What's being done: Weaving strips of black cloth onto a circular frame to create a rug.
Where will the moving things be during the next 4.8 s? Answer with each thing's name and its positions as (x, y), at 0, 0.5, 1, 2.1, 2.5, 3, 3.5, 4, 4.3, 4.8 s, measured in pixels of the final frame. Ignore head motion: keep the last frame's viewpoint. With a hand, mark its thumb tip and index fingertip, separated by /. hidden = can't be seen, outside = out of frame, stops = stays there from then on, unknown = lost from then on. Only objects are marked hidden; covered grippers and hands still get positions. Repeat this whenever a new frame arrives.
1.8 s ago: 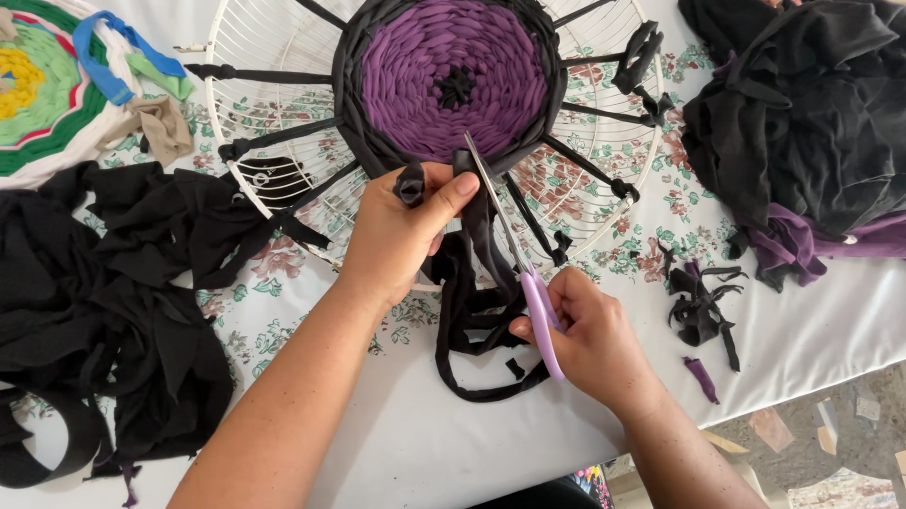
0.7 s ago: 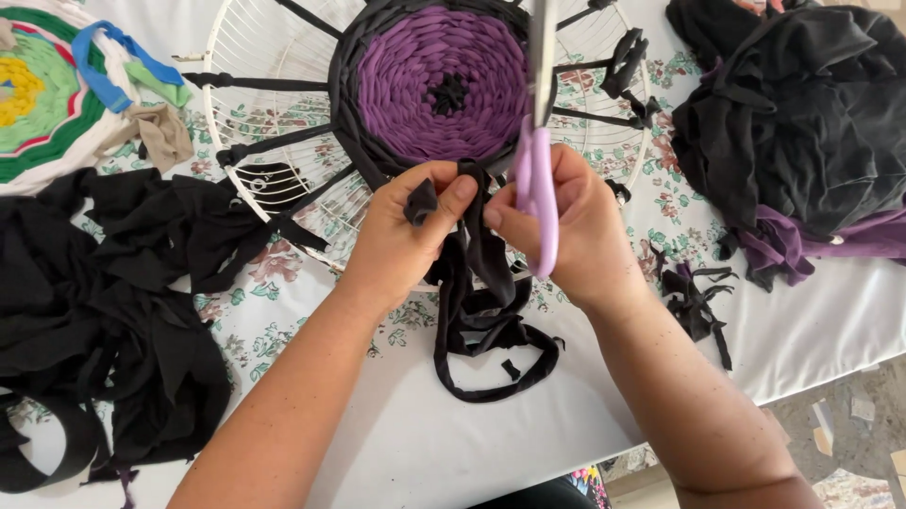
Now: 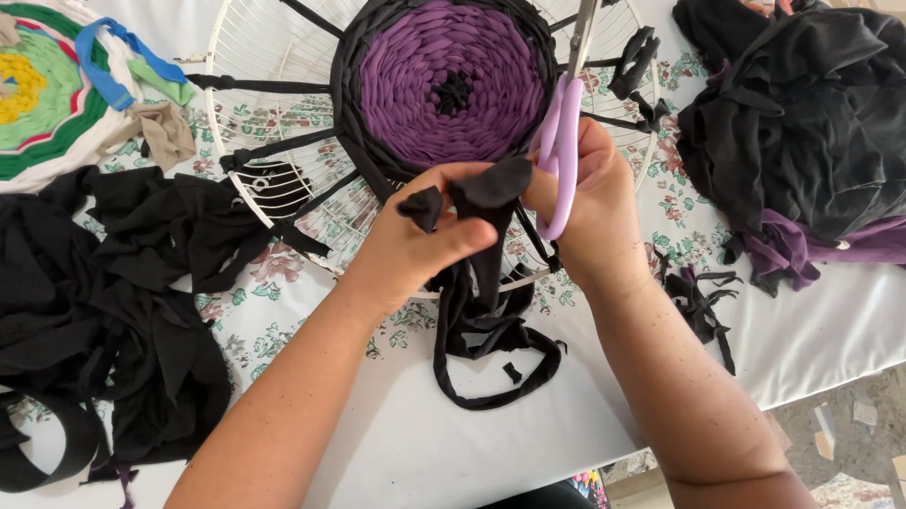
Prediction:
lilac-handled scissors: (571, 88) (584, 100) (629, 89) (636, 91) (588, 106) (543, 140) (548, 253) (529, 268) stops
left hand: (487, 227)/(494, 176) (481, 201)/(483, 194) (493, 222)/(490, 204) (487, 211)/(487, 187) (448, 179)/(464, 185) (470, 187)/(464, 200) (448, 169)/(449, 165) (454, 178)/(460, 167) (439, 154)/(463, 158) (432, 151)/(456, 151)
right hand: (528, 165)/(543, 148) (529, 175)/(546, 150) (562, 158)/(579, 136) (552, 148)/(563, 128) (518, 181)/(527, 147) (495, 213)/(514, 188) (541, 317)/(569, 289) (517, 322)/(563, 301) (516, 325)/(563, 309) (522, 324)/(567, 312)

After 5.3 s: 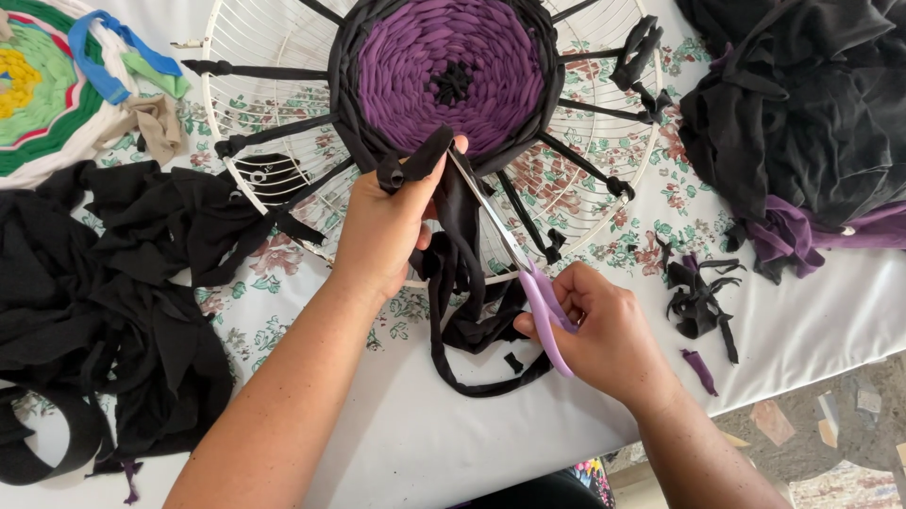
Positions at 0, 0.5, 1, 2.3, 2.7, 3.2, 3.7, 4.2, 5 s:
lilac-handled scissors: (522, 266) (522, 269) (521, 268) (657, 204) (662, 197) (668, 205) (655, 197) (638, 197) (638, 197)
long black cloth strip: (467, 290) (470, 289) (470, 289) (478, 294) (480, 298) (481, 304) (488, 307) stops
left hand: (449, 149)/(451, 189) (450, 158)/(471, 167) (437, 148)/(440, 177) (443, 155)/(463, 155) (454, 161)/(480, 150) (462, 178)/(479, 167) (483, 198)/(486, 182) (489, 209)/(462, 144) (489, 207)/(490, 206)
right hand: (517, 319)/(559, 309) (519, 321)/(558, 319) (520, 325)/(553, 318) (610, 260)/(627, 243) (629, 247)/(697, 233) (648, 243)/(680, 227) (652, 215)/(661, 208) (489, 182)/(473, 173) (523, 188)/(522, 189)

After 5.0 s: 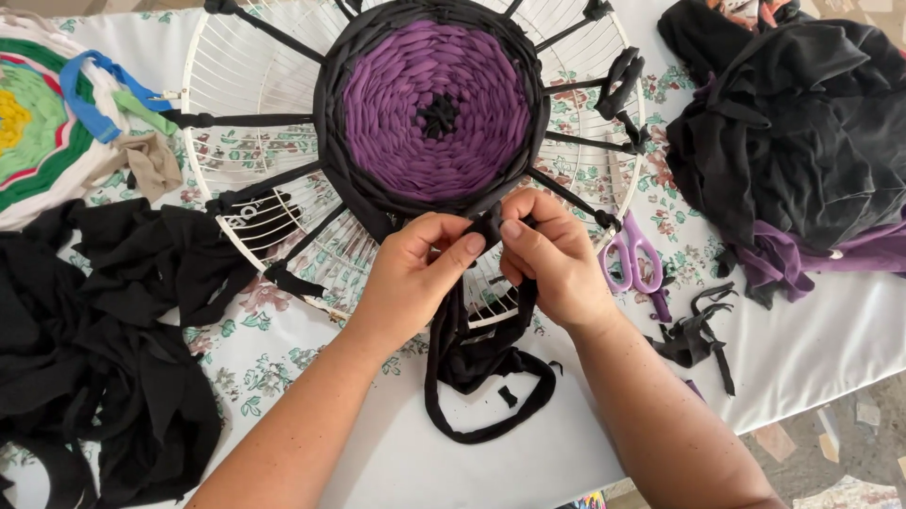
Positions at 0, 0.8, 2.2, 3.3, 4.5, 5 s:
long black cloth strip: (478, 346) (477, 351) (477, 347) (481, 340) (478, 330) (462, 282)
left hand: (479, 243)/(480, 241) (483, 244)/(481, 225) (466, 229)/(466, 226) (475, 231)/(472, 242) (463, 219)/(467, 237) (389, 184)/(399, 207)
right hand: (512, 224)/(512, 225) (493, 229)/(489, 229) (487, 227)/(480, 226) (494, 214)/(489, 193) (481, 231)/(484, 218) (756, 164)/(746, 160)

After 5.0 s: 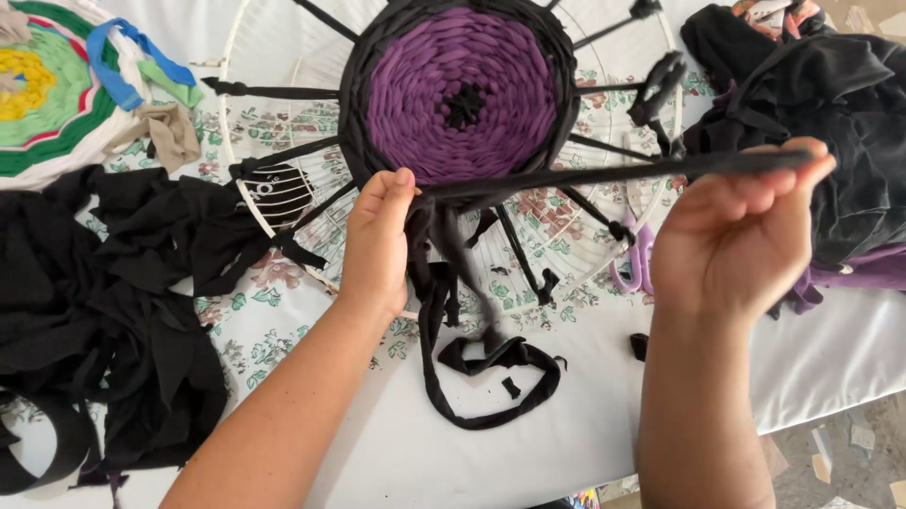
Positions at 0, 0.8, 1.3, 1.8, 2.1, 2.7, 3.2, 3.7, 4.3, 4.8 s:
long black cloth strip: (474, 276) (530, 282) (493, 290) (488, 288) (472, 286) (548, 205) (496, 212) (592, 189) (616, 184) (588, 196)
left hand: (405, 174)/(414, 197) (445, 195)/(451, 205) (459, 201)/(445, 191) (439, 180)/(440, 215) (425, 180)/(431, 212) (425, 173)/(425, 207) (449, 188)/(441, 224) (453, 197)/(448, 228) (462, 206)/(456, 231) (450, 193)/(456, 209)
right hand: (782, 171)/(772, 167) (617, 170)/(611, 166) (506, 233)/(496, 209) (544, 223)/(545, 218) (586, 176)/(592, 162) (706, 137)/(696, 144) (559, 197)/(568, 203) (485, 235)/(488, 196) (490, 240)/(501, 200) (707, 162)/(698, 167)

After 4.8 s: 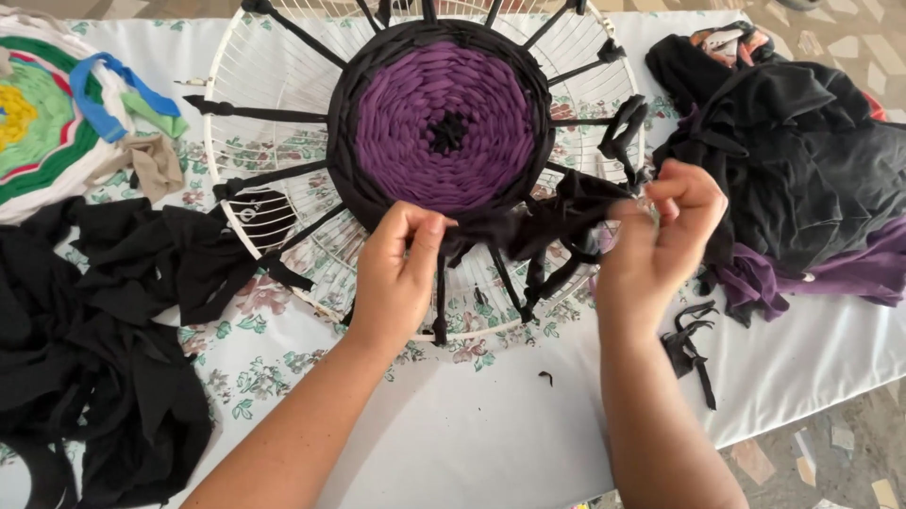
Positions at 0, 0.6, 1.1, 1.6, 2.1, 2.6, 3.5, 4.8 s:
long black cloth strip: (566, 219) (556, 230) (577, 257) (548, 270) (570, 247) (484, 254) (432, 259) (472, 263)
left hand: (438, 218)/(444, 233) (436, 227)/(444, 247) (476, 263)/(462, 219) (482, 291)/(492, 277) (518, 314)/(499, 234) (462, 272)/(467, 222) (411, 254)/(409, 224) (474, 328)/(480, 307)
right hand: (671, 188)/(663, 192) (510, 390)/(557, 378) (699, 179)/(663, 218) (550, 300)/(550, 220) (585, 229)/(593, 209) (523, 271)/(519, 207) (480, 271)/(483, 241) (502, 303)/(489, 258)

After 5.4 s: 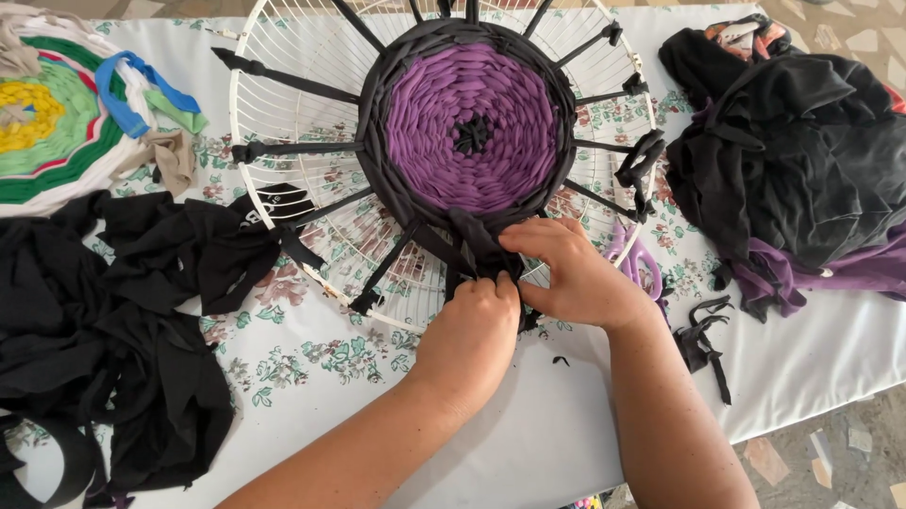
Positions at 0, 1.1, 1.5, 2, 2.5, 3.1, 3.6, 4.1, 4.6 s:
long black cloth strip: (484, 254) (665, 185) (514, 264) (637, 209) (604, 254) (434, 245) (442, 252) (470, 260) (620, 171)
round white wire frame with purple and black weaving: (471, 136) (485, 137) (495, 139) (499, 136) (497, 139) (428, 128) (422, 127) (422, 127) (430, 129)
left hand: (492, 317)/(497, 288) (433, 240)/(440, 222) (498, 284)/(496, 271) (495, 298)/(486, 268) (468, 286)/(468, 256) (322, 220)/(332, 200) (419, 291)/(425, 284) (449, 258)/(452, 246) (515, 299)/(480, 296)
right hand: (520, 289)/(503, 246) (643, 204)/(654, 191) (504, 278)/(512, 254) (650, 198)/(675, 163) (615, 213)/(609, 212) (450, 253)/(465, 216) (529, 248)/(492, 236) (485, 273)/(469, 238) (653, 179)/(659, 153)

